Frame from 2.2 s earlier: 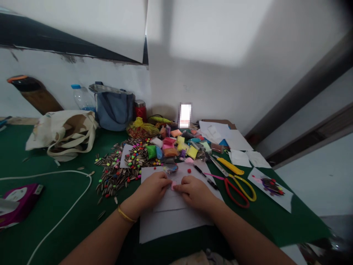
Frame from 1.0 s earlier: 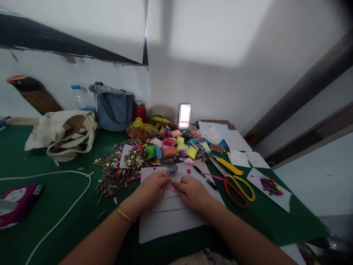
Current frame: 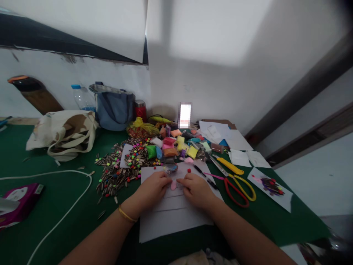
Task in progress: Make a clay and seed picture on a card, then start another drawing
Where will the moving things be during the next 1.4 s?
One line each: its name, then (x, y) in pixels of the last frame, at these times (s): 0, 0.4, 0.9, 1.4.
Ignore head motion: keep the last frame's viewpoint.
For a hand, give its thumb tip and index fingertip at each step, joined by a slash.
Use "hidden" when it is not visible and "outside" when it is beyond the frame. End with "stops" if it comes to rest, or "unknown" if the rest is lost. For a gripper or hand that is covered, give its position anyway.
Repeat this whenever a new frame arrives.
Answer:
left hand: (167, 186)/(173, 186) (168, 186)/(173, 187) (173, 190)/(170, 187) (172, 187)/(169, 187)

